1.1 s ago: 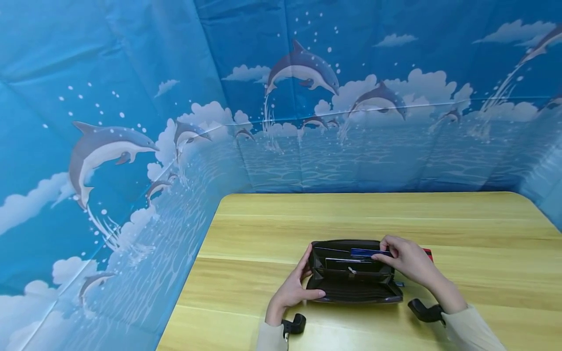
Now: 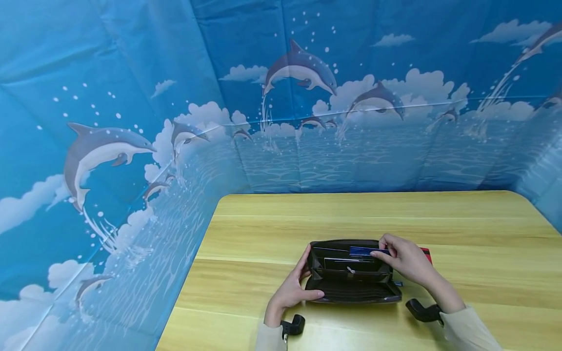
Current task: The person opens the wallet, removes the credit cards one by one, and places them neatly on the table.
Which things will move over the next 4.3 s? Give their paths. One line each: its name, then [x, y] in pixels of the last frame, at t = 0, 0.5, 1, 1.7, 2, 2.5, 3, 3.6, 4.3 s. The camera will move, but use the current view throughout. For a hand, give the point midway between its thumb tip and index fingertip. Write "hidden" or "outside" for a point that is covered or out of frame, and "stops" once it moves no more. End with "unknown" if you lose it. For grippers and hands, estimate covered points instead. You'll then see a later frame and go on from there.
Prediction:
blue VIP card: [370, 252] [369, 253] [369, 251] [370, 250] [371, 246] [373, 244] [383, 240] [416, 233] [445, 249]
right hand: [385, 253] [386, 255] [387, 253] [389, 253] [391, 251] [395, 249] [405, 239] [436, 227] [464, 243]

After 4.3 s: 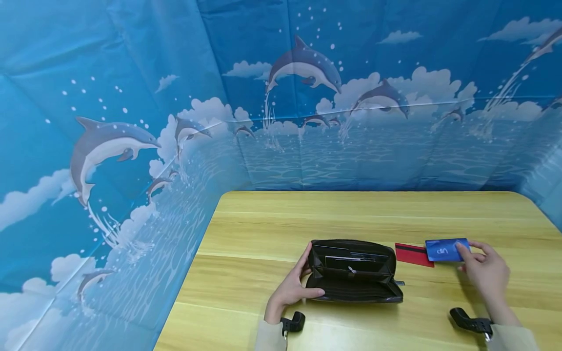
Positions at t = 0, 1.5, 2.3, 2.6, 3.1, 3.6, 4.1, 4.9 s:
blue VIP card: [449, 250] [453, 260] stops
right hand: [467, 244] [478, 256] [469, 245] [427, 225] [355, 245] [351, 252] stops

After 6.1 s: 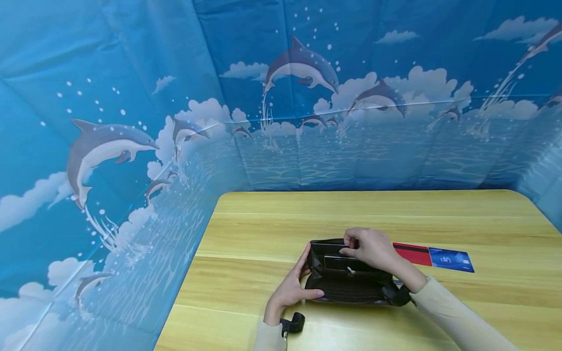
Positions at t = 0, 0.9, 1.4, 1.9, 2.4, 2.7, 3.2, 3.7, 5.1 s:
plain black card with magnetic stripe: [333, 250] [335, 248] [344, 245] [358, 237] [391, 227] [421, 226] [461, 238] [491, 250] [495, 258]
right hand: [353, 251] [356, 244] [358, 238] [375, 225] [413, 219] [445, 221] [483, 241] [525, 250] [527, 264]

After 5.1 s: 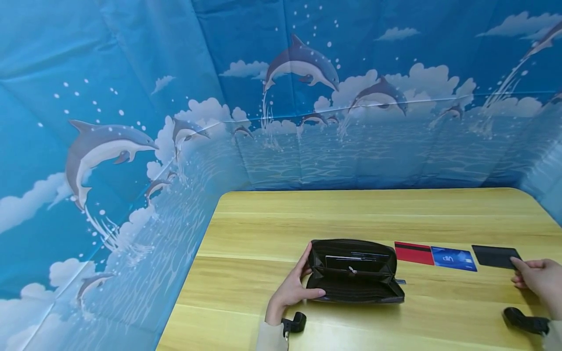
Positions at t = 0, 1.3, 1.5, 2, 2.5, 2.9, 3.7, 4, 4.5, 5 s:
right hand: [530, 263] [514, 248] [474, 234] [389, 247] [374, 260] [377, 255] stops

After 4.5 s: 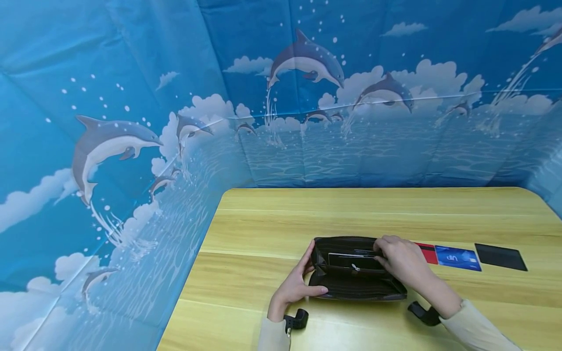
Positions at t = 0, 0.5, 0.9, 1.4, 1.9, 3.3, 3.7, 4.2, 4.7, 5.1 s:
right hand: [384, 257] [385, 255] [385, 256] [385, 256] [386, 255] [389, 254] [394, 257] [395, 255] [394, 250] [396, 244]

